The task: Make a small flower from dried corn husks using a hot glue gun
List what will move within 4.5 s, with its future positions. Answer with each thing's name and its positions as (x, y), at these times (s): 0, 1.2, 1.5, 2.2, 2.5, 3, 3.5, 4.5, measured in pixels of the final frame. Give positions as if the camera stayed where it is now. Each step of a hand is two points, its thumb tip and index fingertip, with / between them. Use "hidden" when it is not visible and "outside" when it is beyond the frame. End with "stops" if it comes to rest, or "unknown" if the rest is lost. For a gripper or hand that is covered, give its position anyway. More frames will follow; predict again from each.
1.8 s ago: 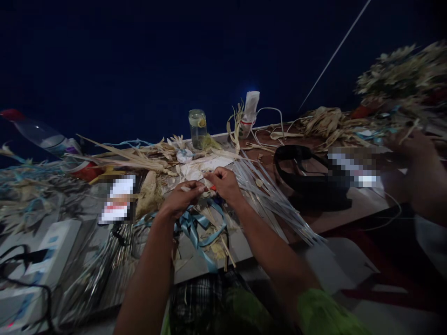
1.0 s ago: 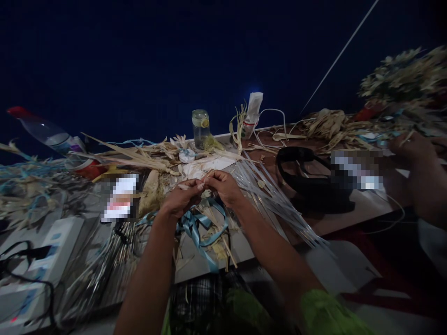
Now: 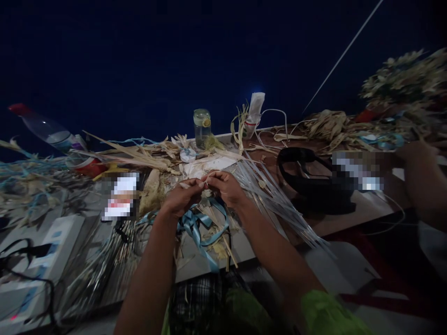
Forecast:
small pale corn husk piece: (205, 181) (205, 182) (203, 183) (204, 179) (205, 181) (205, 182) (197, 176) (200, 179)
left hand: (205, 185)/(201, 188) (203, 181)/(202, 182) (201, 179)/(201, 179) (204, 181)/(202, 179) (203, 180)/(200, 182) (205, 184)/(202, 185) (192, 174)/(189, 175) (196, 176)/(193, 177)
right hand: (206, 179)/(203, 180) (205, 188)/(208, 191) (208, 186)/(207, 190) (204, 185)/(206, 191) (206, 180)/(205, 179) (204, 181)/(206, 183) (203, 183)/(205, 184) (203, 185)/(198, 174)

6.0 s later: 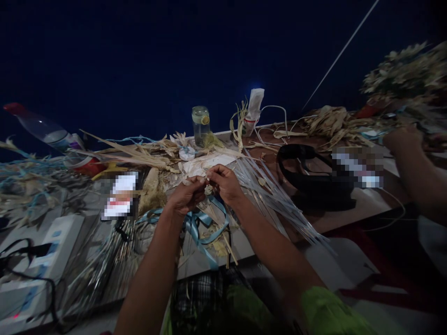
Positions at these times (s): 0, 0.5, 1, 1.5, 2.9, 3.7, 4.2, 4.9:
left hand: (206, 179)/(203, 185) (209, 180)/(206, 185) (207, 180)/(203, 184) (206, 179)/(203, 184) (206, 183)/(212, 174) (211, 190)/(210, 185) (210, 190)/(212, 183) (207, 180)/(201, 179)
right hand: (207, 173)/(210, 175) (208, 171)/(213, 177) (206, 174)/(208, 177) (205, 174)/(206, 176) (224, 167)/(225, 170) (223, 170)/(224, 173) (225, 169)/(226, 172) (208, 174)/(211, 176)

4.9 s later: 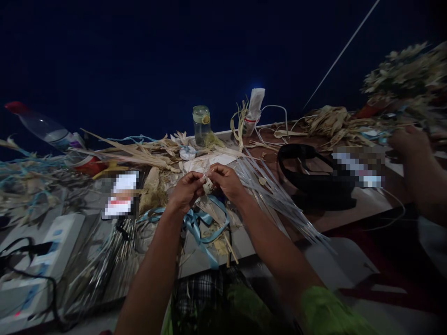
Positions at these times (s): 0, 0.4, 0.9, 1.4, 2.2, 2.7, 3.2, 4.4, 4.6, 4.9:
left hand: (207, 179)/(202, 178) (208, 178)/(203, 178) (206, 176)/(202, 177) (207, 176)/(205, 177) (207, 176)/(203, 176) (206, 176)/(202, 175) (209, 177)/(206, 177) (207, 175)/(205, 177) (207, 175)/(206, 176) (206, 178)/(207, 170)

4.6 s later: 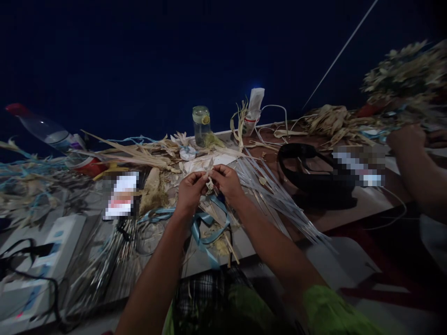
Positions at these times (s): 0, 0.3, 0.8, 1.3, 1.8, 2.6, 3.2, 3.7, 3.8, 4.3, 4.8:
small pale corn husk piece: (209, 175) (212, 172) (212, 176) (211, 175) (209, 174) (208, 175) (209, 175) (200, 176) (196, 175) (186, 168) (187, 168)
left hand: (207, 175)/(207, 176) (207, 179)/(207, 171) (213, 180)/(211, 179) (211, 179)/(209, 179) (207, 177)/(205, 176) (209, 177)/(208, 177) (209, 176)/(208, 179) (198, 173)/(197, 176) (195, 173)/(195, 175) (187, 170)/(186, 171) (188, 171)/(187, 172)
right hand: (209, 171)/(212, 173) (212, 169)/(216, 172) (212, 171)/(216, 174) (212, 171)/(216, 173) (214, 168)/(217, 170) (210, 171)/(210, 171) (209, 172)/(211, 172) (219, 164)/(219, 164) (217, 165)/(217, 165) (234, 187)/(236, 191) (218, 186)/(226, 190)

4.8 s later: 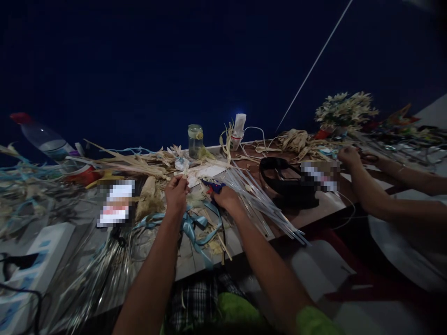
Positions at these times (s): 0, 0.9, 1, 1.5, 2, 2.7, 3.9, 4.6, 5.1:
small pale corn husk piece: (186, 175) (186, 179) (186, 177) (194, 182) (191, 180) stops
blue hot glue gun: (214, 187) (218, 170) (220, 167) (223, 169) (216, 174) stops
right hand: (211, 192)/(218, 196) (212, 177)/(212, 178) (213, 176)/(213, 179) (214, 179)/(210, 183) (209, 185)/(208, 188) stops

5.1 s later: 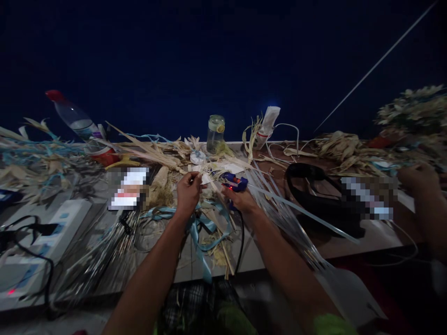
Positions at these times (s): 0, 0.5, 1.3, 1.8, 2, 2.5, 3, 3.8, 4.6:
blue hot glue gun: (235, 183) (235, 183) (237, 181) (239, 178) (238, 180) (236, 183) (234, 183) (227, 182) (225, 187)
right hand: (221, 188)/(222, 190) (222, 187)/(223, 192) (224, 186)/(224, 193) (231, 178)/(226, 184) (238, 170)/(230, 179) (240, 170)/(233, 184) (235, 176)/(232, 181) (227, 182)/(223, 184) (220, 189)/(221, 189)

